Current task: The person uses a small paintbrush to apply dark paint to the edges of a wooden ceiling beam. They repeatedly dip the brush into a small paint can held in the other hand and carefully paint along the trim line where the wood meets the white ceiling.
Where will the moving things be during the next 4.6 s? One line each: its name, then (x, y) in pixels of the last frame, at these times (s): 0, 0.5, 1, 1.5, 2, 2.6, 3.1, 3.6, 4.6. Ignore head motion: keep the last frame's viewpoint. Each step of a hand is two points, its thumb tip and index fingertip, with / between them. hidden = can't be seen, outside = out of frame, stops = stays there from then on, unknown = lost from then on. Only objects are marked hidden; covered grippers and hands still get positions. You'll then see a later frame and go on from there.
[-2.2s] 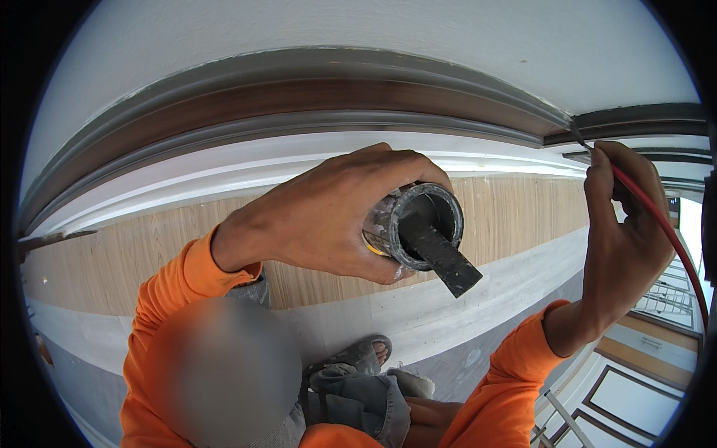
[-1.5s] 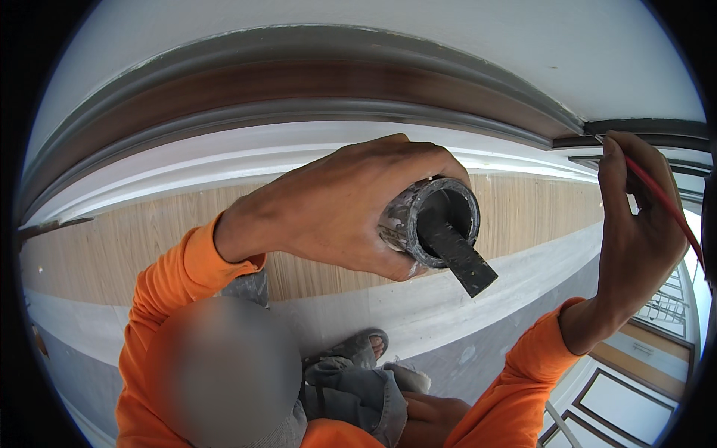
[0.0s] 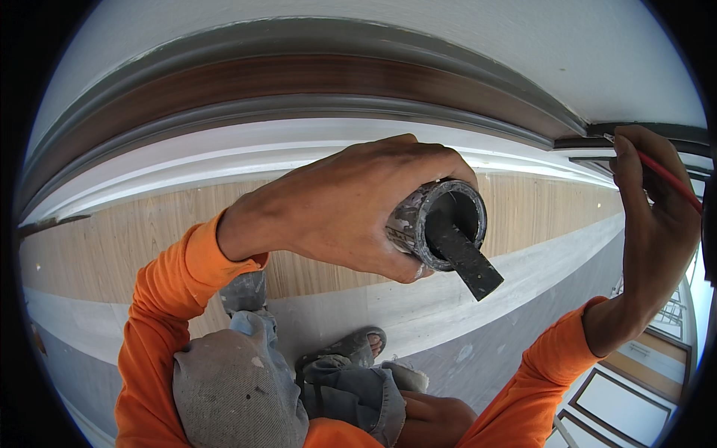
thin red-handled paintbrush: (669, 178) (665, 174) (670, 176) (672, 190) (667, 187) (669, 197) (665, 191) (667, 193) (612, 239)
right hand: (616, 151)/(621, 128) (609, 153)/(611, 129) (609, 152)/(611, 132) (613, 162)/(616, 137) (610, 158)/(612, 133) (613, 164)/(612, 140) (608, 159)/(608, 136) (615, 162)/(615, 138) (580, 175)/(592, 164)

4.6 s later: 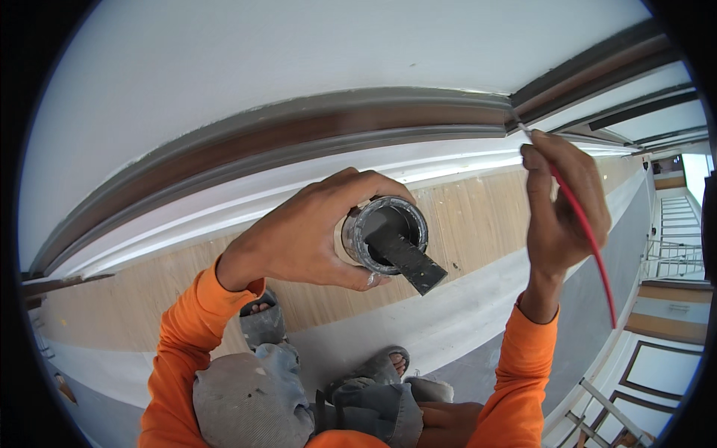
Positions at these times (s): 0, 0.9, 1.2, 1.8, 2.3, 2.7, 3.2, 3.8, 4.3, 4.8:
small paint can with black stir stick: (385, 235) (403, 262) (396, 253) (386, 244) (363, 240) (358, 239) (350, 237) (346, 236) (351, 233) (381, 254)
thin red-handled paintbrush: (578, 211) (528, 264) (515, 263) (590, 199) (533, 204) (523, 215) (510, 210) (494, 219) (508, 210) (495, 259)
left hand: (371, 285)/(404, 207) (389, 301)/(432, 227) (382, 295)/(417, 224) (374, 292)/(404, 213) (349, 293)/(384, 208) (348, 292)/(382, 204) (342, 290)/(373, 203) (339, 286)/(371, 203) (347, 287)/(375, 201) (366, 295)/(400, 225)
right hand: (527, 156)/(532, 141) (443, 269)/(438, 256) (443, 276)/(438, 262) (562, 190)/(563, 177) (495, 144)/(515, 137) (489, 141)/(504, 135) (479, 139)/(496, 135) (465, 139)/(484, 135) (469, 145)/(489, 137) (425, 268)/(432, 247)

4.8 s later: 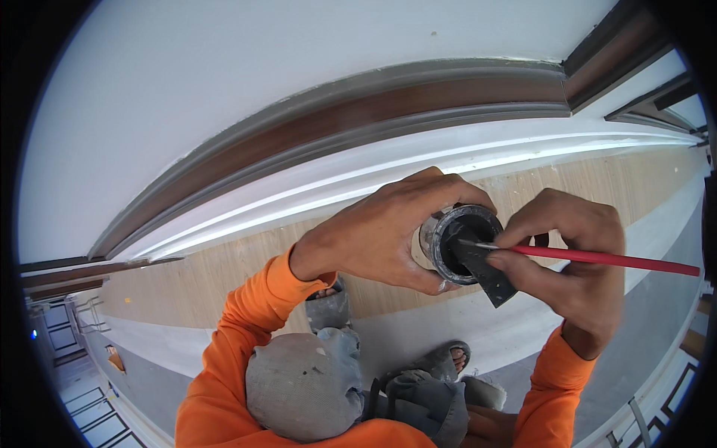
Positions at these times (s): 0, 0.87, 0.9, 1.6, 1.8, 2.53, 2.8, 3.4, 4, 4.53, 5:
small paint can with black stir stick: (462, 243) (460, 237) (459, 237) (439, 233) (437, 233) (435, 237) (436, 237) (439, 239) (436, 238) (439, 239) (426, 240)
thin red-handled paintbrush: (577, 255) (631, 211) (630, 204) (517, 149) (540, 150) (515, 172) (531, 174) (547, 186) (528, 213) (565, 206) (496, 225)
left hand: (443, 286)/(482, 213) (440, 283)/(479, 210) (440, 283)/(480, 209) (424, 274)/(453, 213) (422, 271)/(451, 210) (420, 276)/(451, 214) (420, 278)/(451, 214) (422, 277)/(455, 213) (424, 278)/(457, 211) (424, 281)/(459, 214) (421, 280)/(454, 204)
right hand: (507, 260)/(516, 237) (610, 218)/(603, 179) (601, 208)/(598, 173) (392, 127)/(409, 107) (418, 123)/(435, 107) (370, 123)/(387, 117) (387, 122)/(405, 114) (406, 124)/(423, 114) (391, 135)/(408, 120) (435, 124)/(456, 111) (372, 148)/(385, 130)

